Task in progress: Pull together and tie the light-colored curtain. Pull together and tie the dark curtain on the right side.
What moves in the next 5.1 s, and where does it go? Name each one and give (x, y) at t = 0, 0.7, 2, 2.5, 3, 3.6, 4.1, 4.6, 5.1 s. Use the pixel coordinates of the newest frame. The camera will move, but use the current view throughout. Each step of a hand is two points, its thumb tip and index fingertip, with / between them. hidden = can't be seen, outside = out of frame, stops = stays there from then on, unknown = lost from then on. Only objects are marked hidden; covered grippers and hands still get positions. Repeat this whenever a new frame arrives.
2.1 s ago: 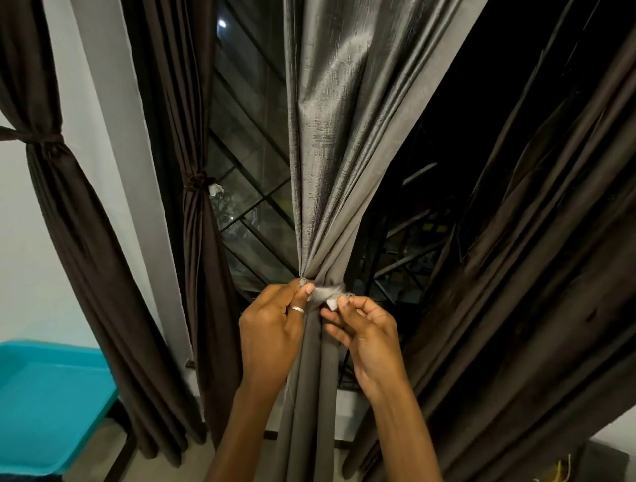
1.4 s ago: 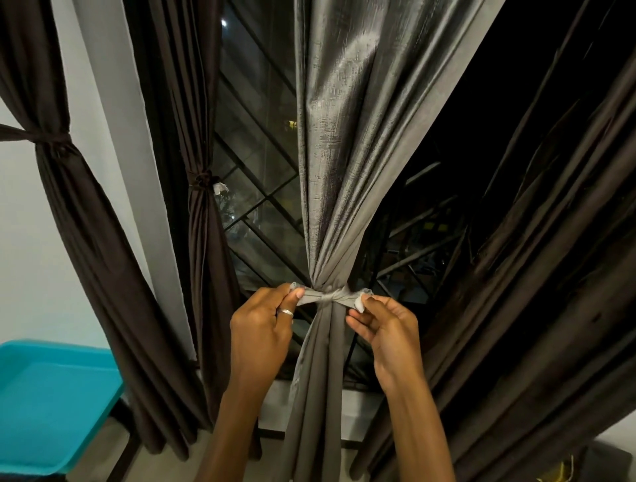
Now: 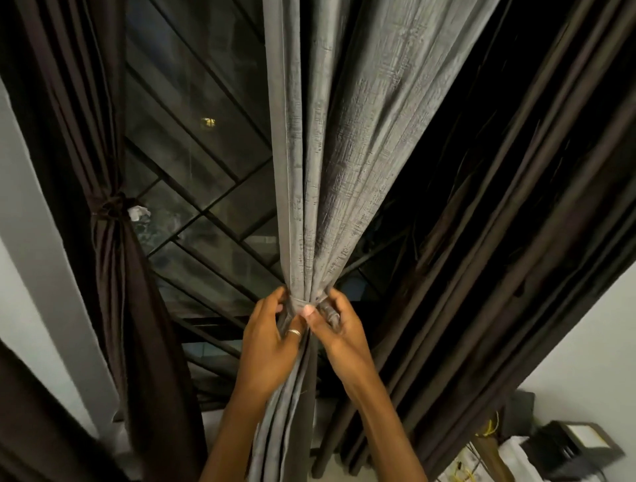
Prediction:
light grey curtain: (310, 238) (315, 255) (414, 218) stops
dark brown curtain: (467, 234) (467, 234) (575, 221) (526, 218) (508, 219) (502, 221) (543, 223) (556, 228) (560, 223)
grey fabric tieback: (306, 302) (305, 309) (410, 287) stops
left hand: (299, 311)/(288, 283) (302, 316)/(287, 290) (437, 272)/(422, 259) (463, 252)/(424, 242) (406, 233)/(408, 264) (402, 239)/(388, 253) (449, 253)/(455, 281) (464, 254)/(459, 284) (446, 251)/(448, 283)
right hand: (306, 307)/(314, 285) (314, 314)/(315, 302) (507, 130)/(522, 116) (429, 266)/(413, 270) (484, 250)/(508, 238) (496, 265)/(500, 256) (445, 277)/(440, 256) (436, 289)/(435, 281) (494, 275)/(492, 259)

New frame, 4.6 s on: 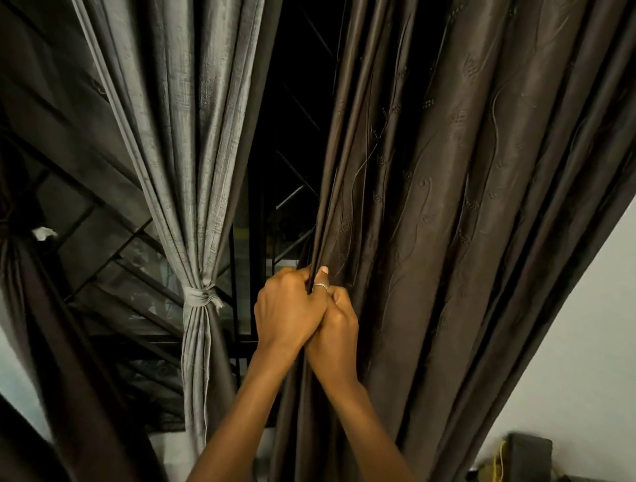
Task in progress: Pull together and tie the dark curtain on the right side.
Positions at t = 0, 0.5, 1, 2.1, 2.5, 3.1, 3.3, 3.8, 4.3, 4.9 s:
dark brown curtain: (388, 238) (385, 233) (382, 237) (405, 243) (402, 245) (399, 242) (386, 242) (361, 246) (364, 245) (359, 238)
left hand: (324, 269)/(311, 299) (306, 266)/(301, 298) (289, 262)/(283, 296) (348, 274)/(336, 312) (324, 268)/(316, 303) (312, 265)/(303, 300) (334, 273)/(328, 306) (331, 281)/(325, 294) (349, 285)/(359, 299) (337, 282)/(349, 291)
right hand: (306, 305)/(306, 298) (359, 291)/(358, 274) (412, 269)/(420, 277) (332, 300)/(328, 295) (359, 305)/(360, 290) (452, 275)/(480, 267) (406, 307)/(422, 298) (360, 314)/(360, 314) (343, 314)/(339, 303) (350, 280)/(362, 263)

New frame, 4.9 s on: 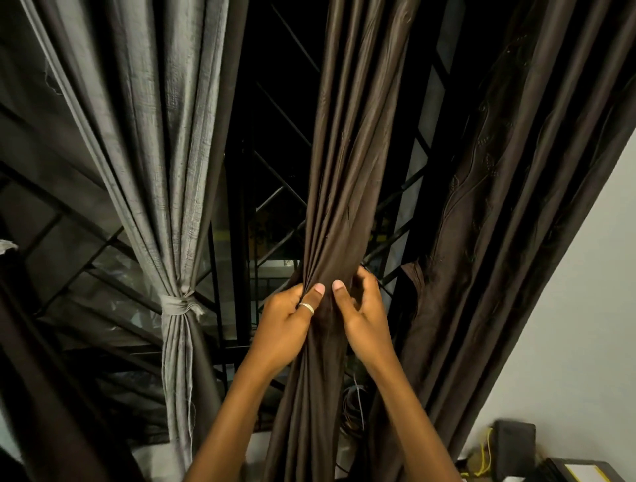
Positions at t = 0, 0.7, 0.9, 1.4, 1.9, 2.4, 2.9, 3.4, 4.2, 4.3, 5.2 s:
dark brown curtain: (338, 238) (348, 236) (356, 237) (354, 236) (354, 230) (341, 219) (341, 221) (337, 221) (340, 220) (341, 219) (346, 222)
left hand: (319, 284)/(331, 292) (327, 289)/(328, 289) (345, 305)/(352, 288) (316, 263)/(311, 248) (355, 266)/(331, 243) (334, 255)/(342, 242) (331, 256)/(340, 243) (331, 254)/(332, 246) (337, 252)/(309, 229) (340, 251)/(304, 223) (336, 257)/(337, 246)
right hand: (332, 281)/(344, 263) (326, 288)/(345, 268) (327, 273)/(350, 272) (358, 275)/(348, 281) (353, 273)/(347, 251) (333, 269)/(348, 262) (355, 256)/(354, 236) (340, 268)/(333, 248) (343, 252)/(353, 245) (350, 249)/(363, 237) (362, 251)/(353, 241)

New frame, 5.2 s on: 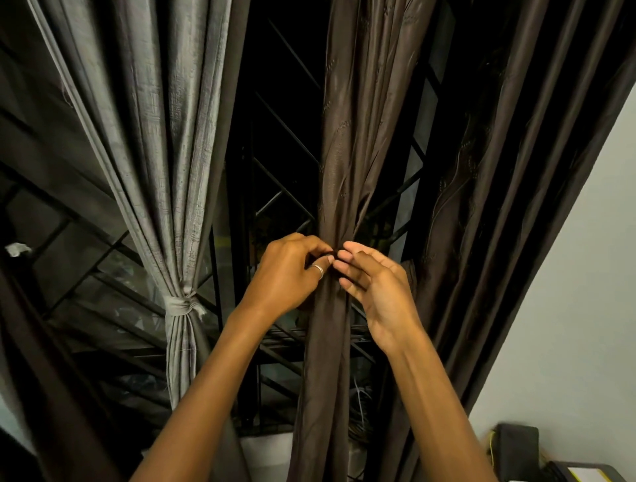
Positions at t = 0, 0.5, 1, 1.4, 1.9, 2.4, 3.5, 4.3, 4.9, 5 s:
left hand: (330, 257)/(330, 247) (331, 252)/(333, 244) (327, 252)/(332, 256) (320, 250)/(328, 254) (314, 249)/(319, 247) (319, 250)/(325, 242) (320, 240)/(322, 240) (311, 255)/(316, 250) (317, 260)/(302, 242) (327, 270)/(302, 243)
right hand: (355, 251)/(346, 242) (309, 292)/(312, 280) (310, 292)/(304, 295) (335, 257)/(332, 249) (340, 235)/(342, 236) (337, 238)/(335, 237) (343, 263)/(342, 255) (369, 265)/(369, 265) (350, 268)/(355, 266) (341, 272)/(353, 261)

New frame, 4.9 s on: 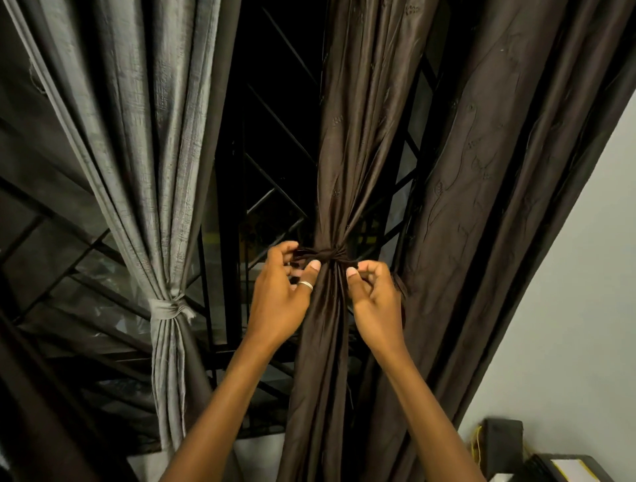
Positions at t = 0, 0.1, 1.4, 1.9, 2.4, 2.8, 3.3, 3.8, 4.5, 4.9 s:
dark brown curtain: (482, 238) (482, 238) (482, 238) (497, 249) (467, 257) (455, 252) (460, 249) (473, 258) (484, 270) (472, 268)
brown fabric tieback: (328, 254) (324, 254) (338, 243) stops
left hand: (315, 263)/(299, 243) (325, 272)/(298, 244) (352, 286)/(334, 282) (439, 289)/(424, 270) (470, 316)/(425, 294) (408, 297)/(402, 302) (381, 290)/(384, 303) (415, 302)/(411, 300) (464, 298)/(430, 312) (419, 289)/(417, 324)
right hand: (349, 270)/(354, 268) (339, 275)/(351, 262) (474, 267)/(473, 257) (479, 242)/(502, 214) (430, 336)/(423, 337) (428, 326)/(426, 302) (492, 285)/(502, 293) (465, 314)/(464, 319) (433, 317)/(424, 320) (504, 302)/(516, 287)

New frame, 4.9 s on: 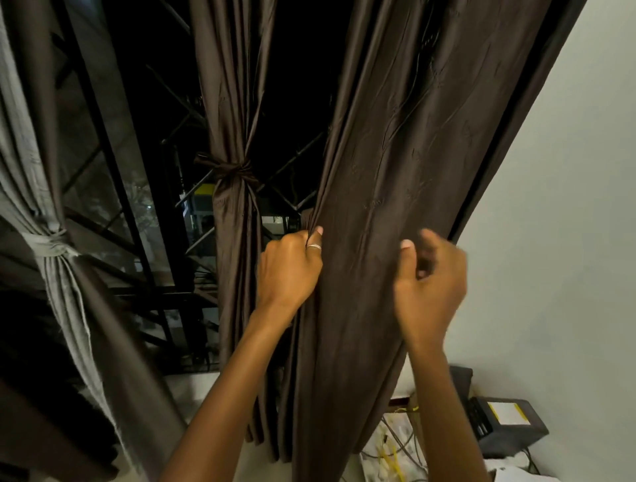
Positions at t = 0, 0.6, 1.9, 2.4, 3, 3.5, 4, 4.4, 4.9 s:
dark brown curtain: (388, 209) (389, 203) (432, 202) (416, 202) (408, 205) (393, 209) (377, 210) (383, 213) (380, 208)
left hand: (318, 227)/(308, 264) (312, 225)/(299, 260) (367, 233)/(345, 269) (345, 231)/(334, 266) (329, 228)/(312, 263) (352, 236)/(341, 269) (361, 240)/(351, 276) (370, 243)/(363, 269) (373, 239)/(351, 211)
right hand: (405, 244)/(423, 229) (436, 244)/(443, 261) (343, 272)/(339, 271) (346, 273)/(341, 254) (458, 241)/(461, 247) (397, 261)/(386, 266) (339, 276)/(346, 240) (363, 268)/(353, 262) (363, 265)/(359, 245)

